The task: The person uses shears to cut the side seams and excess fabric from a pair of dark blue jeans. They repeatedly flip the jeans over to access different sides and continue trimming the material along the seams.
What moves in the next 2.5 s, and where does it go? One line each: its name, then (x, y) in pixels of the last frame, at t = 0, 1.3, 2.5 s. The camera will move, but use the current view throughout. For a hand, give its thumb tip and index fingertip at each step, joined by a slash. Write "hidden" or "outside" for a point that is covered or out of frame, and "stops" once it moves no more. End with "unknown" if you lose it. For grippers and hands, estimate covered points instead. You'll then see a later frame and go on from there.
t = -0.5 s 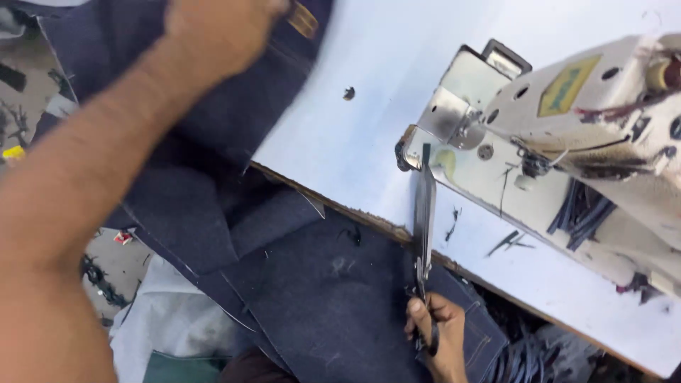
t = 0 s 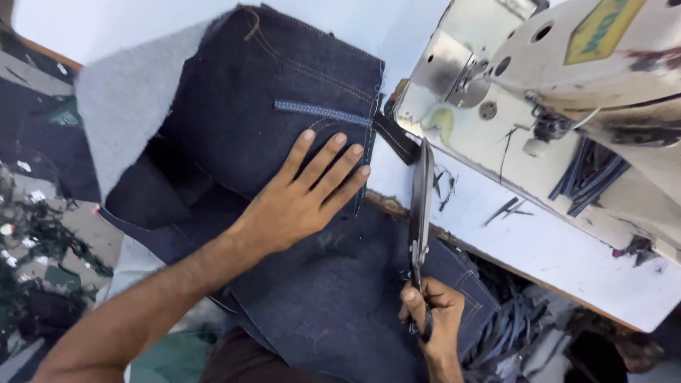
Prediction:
large metal shears: (419, 243) (367, 218) (373, 174)
dark blue jeans panel: (261, 122) (248, 103) (254, 115)
left hand: (337, 210)/(360, 170) (334, 196)/(348, 185) (328, 217)/(333, 210)
right hand: (404, 288)/(402, 300) (352, 278)/(345, 282) (351, 216)/(338, 232)

